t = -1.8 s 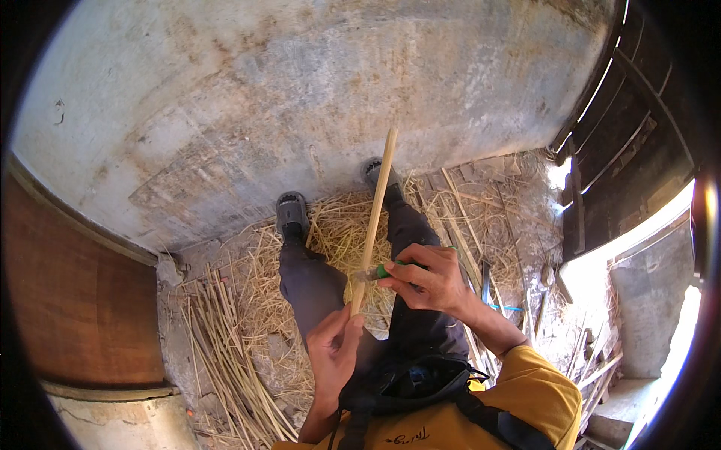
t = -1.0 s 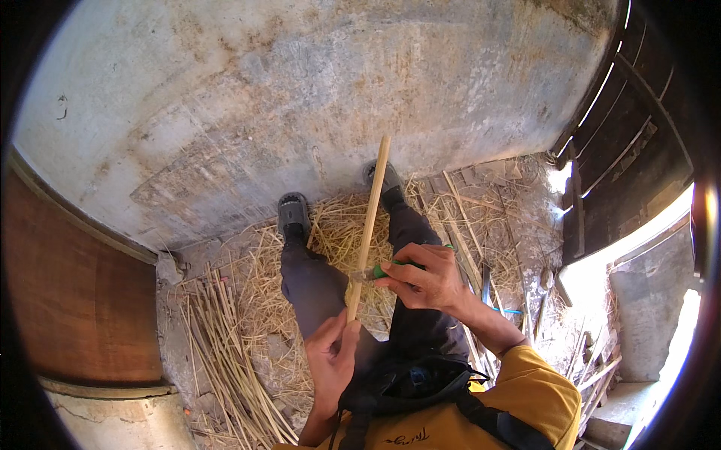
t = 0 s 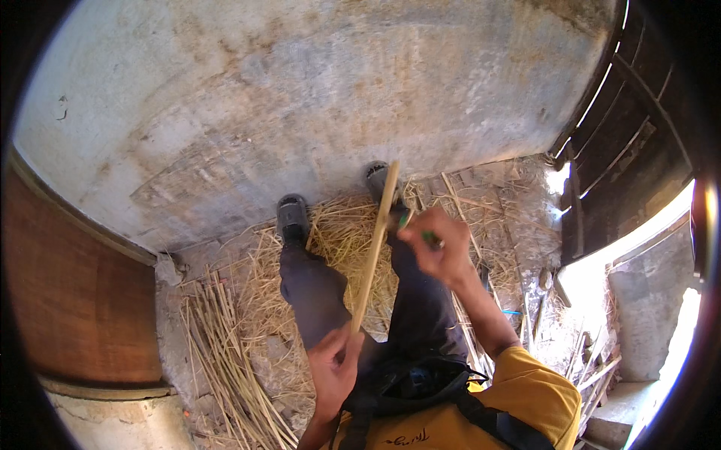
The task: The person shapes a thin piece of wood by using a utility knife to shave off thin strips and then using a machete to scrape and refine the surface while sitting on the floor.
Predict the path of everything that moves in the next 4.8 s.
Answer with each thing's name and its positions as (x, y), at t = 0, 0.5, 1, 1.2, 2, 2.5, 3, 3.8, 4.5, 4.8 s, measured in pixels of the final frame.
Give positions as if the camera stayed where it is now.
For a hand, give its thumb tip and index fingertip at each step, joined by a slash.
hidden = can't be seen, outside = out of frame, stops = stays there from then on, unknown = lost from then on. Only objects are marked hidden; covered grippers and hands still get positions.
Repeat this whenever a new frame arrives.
thin pale wood strip: (375, 250) (362, 260) (354, 268) (358, 266) (365, 249) (377, 231) (379, 233) (385, 259) (373, 249) (369, 245)
green utility knife: (415, 231) (467, 172) (477, 182) (479, 180) (450, 223) (393, 287) (398, 280) (439, 204) (397, 286) (393, 291)
left hand: (357, 334)/(353, 318) (346, 340)/(350, 330) (339, 319)/(351, 312) (342, 319)/(349, 310) (344, 312)/(348, 287) (367, 317)/(353, 281) (367, 317)/(356, 287) (368, 343)/(358, 315) (364, 323)/(348, 300) (365, 322)/(366, 316)
right hand: (398, 235)/(409, 226) (460, 172)/(466, 159) (474, 185)/(475, 168) (475, 184)/(477, 162) (434, 224)/(443, 206) (385, 299)/(393, 279) (387, 289)/(398, 273) (415, 211)/(427, 202) (380, 296)/(393, 277) (380, 301)/(393, 284)

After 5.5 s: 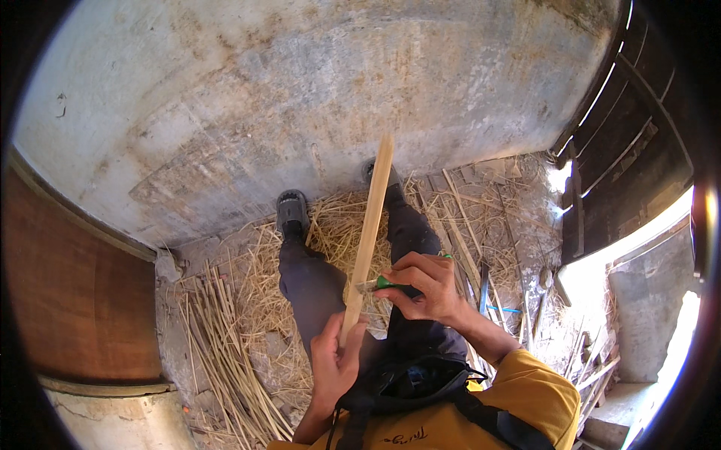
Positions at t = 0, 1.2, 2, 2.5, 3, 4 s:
thin pale wood strip: (366, 245) (346, 264) (378, 259) (379, 263) (372, 255) (377, 243)
green utility knife: (390, 282) (428, 194) (422, 227) (424, 229) (417, 237) (396, 273)
left hand: (361, 324)/(362, 320) (340, 338)/(343, 333) (358, 313)/(361, 311) (348, 307)/(370, 327) (348, 304)/(363, 330) (358, 305)/(364, 288)
right hand: (378, 294)/(389, 277) (416, 196)/(410, 191) (390, 235)/(381, 230) (398, 235)/(394, 237) (419, 246)/(415, 218) (382, 283)/(397, 268)

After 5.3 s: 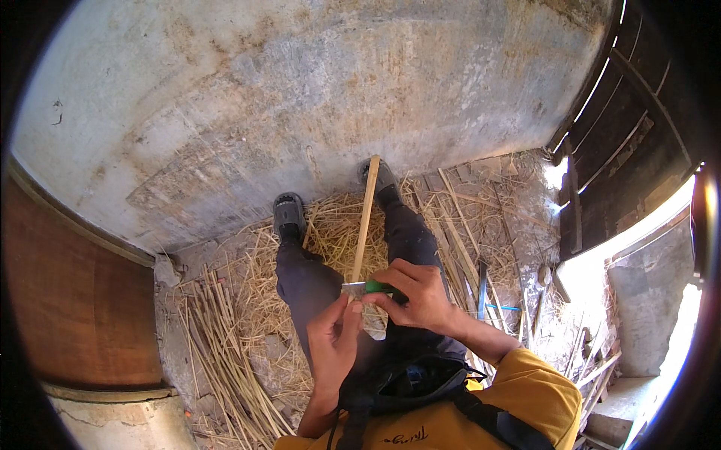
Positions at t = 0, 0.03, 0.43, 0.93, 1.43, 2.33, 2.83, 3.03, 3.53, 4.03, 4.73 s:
thin pale wood strip: (362, 238) (361, 238) (361, 240) (362, 242) (373, 282) (362, 294) (391, 270) (403, 254) (406, 232) (408, 217) (421, 198)
green utility knife: (381, 288) (381, 287) (380, 286) (381, 275) (444, 174) (406, 232) (447, 181) (464, 153) (449, 184) (436, 217) (467, 169)
left hand: (357, 304)/(363, 306) (357, 304)/(363, 306) (355, 304)/(358, 306) (354, 307)/(356, 298) (356, 334)/(358, 321) (354, 288)/(381, 315) (358, 319)/(385, 332) (357, 332)/(374, 346) (355, 334)/(363, 339) (356, 333)/(362, 326) (340, 341)/(355, 343)
right hand: (367, 301)/(375, 279) (367, 300)/(375, 279) (366, 299)/(376, 279) (368, 289)/(378, 268) (428, 172)/(431, 176) (377, 237)/(374, 235) (435, 163)/(419, 166) (460, 128)/(438, 127) (423, 182)/(419, 151) (401, 230)/(402, 196) (449, 151)/(435, 133)

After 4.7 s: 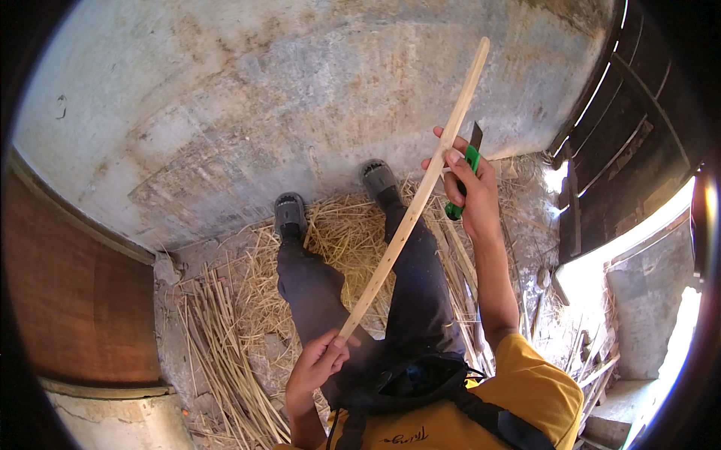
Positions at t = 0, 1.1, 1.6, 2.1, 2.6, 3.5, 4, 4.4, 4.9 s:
thin pale wood strip: (422, 197) (374, 176) (351, 169) (239, 221) (319, 304) (371, 264) stops
green utility knife: (467, 169) (472, 190) (470, 242) (422, 272) (435, 261) (432, 241) (407, 266) (410, 261) (412, 257)
left hand: (341, 338)/(355, 341) (333, 319)/(347, 328) (336, 289)/(366, 294) (347, 272)/(357, 266) (367, 299)/(370, 278) (348, 318)/(360, 320) (355, 320)/(368, 311) stops
right hand: (450, 151)/(437, 134) (467, 185)/(469, 179) (464, 235)/(460, 232) (397, 274)/(387, 265) (409, 258)/(401, 264) (421, 252)/(429, 227) (398, 276)/(404, 258) (402, 271)/(409, 255) (404, 266)/(410, 252)

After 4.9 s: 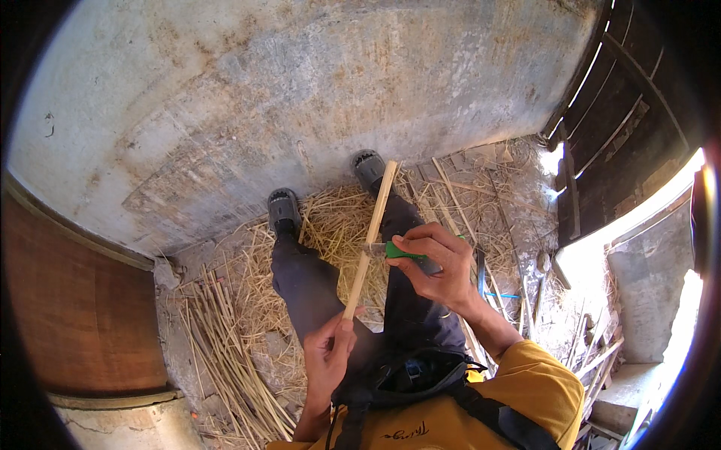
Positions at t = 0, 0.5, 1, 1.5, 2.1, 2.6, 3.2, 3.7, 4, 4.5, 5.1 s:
thin pale wood strip: (364, 261) (362, 263) (358, 268) (368, 282) (366, 258) (357, 283) (362, 257) (366, 259) (368, 261) (369, 268) (355, 290)
green utility knife: (401, 250) (401, 243) (407, 217) (477, 146) (440, 208) (433, 205) (388, 259) (396, 251) (404, 239) (422, 199) (427, 199)
left hand: (349, 319)/(360, 310) (345, 322)/(358, 314) (341, 326)/(354, 319) (339, 337)/(351, 332) (346, 314)/(341, 299) (348, 314)/(340, 299) (345, 308)/(349, 295) (350, 315)/(352, 300) (350, 319)/(352, 304) (350, 328)/(356, 316) (351, 316)/(343, 311)
right hand: (394, 260)/(399, 245) (393, 252)/(397, 239) (397, 225)/(402, 207) (462, 154)/(465, 151) (409, 208)/(405, 192) (401, 210)/(394, 192) (372, 273)/(383, 250) (376, 264)/(391, 243) (380, 252)/(398, 234) (398, 204)/(412, 192) (418, 198)/(422, 186)

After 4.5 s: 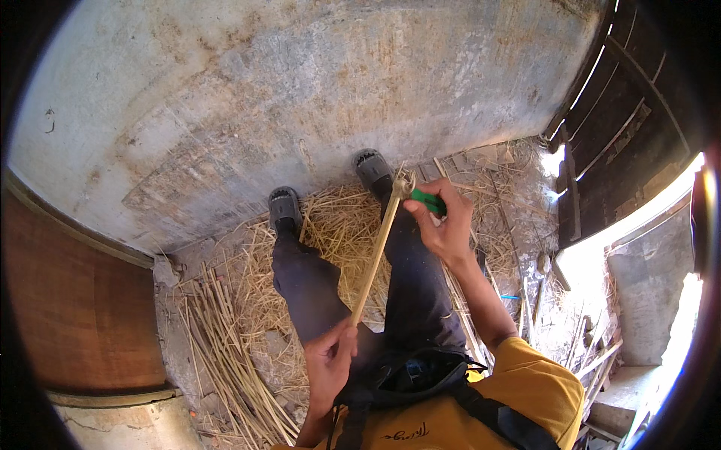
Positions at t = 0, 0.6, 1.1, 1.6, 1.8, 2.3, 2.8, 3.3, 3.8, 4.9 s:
thin pale wood strip: (372, 268) (357, 290) (359, 261) (362, 255) (367, 251) (367, 278) (375, 226) (374, 225) (382, 253) (359, 222)
green utility knife: (426, 199) (431, 200) (408, 231) (386, 273) (395, 255) (410, 245) (391, 276) (390, 276) (464, 170) (454, 304)
left hand: (352, 328)/(358, 316) (353, 316)/(345, 311) (343, 308)/(339, 299) (353, 305)/(339, 298) (357, 307)/(342, 295) (360, 303)/(349, 290) (352, 304)/(352, 301) (352, 304)/(354, 299) (354, 328)/(357, 329) (342, 304)/(346, 306)
right hand: (402, 204)/(416, 192) (422, 198)/(425, 186) (393, 239)/(407, 223) (372, 282)/(384, 264) (379, 269)/(393, 252) (378, 257)/(375, 250) (374, 289)/(386, 265) (375, 285)/(386, 270) (454, 169)/(461, 168) (473, 308)/(489, 302)

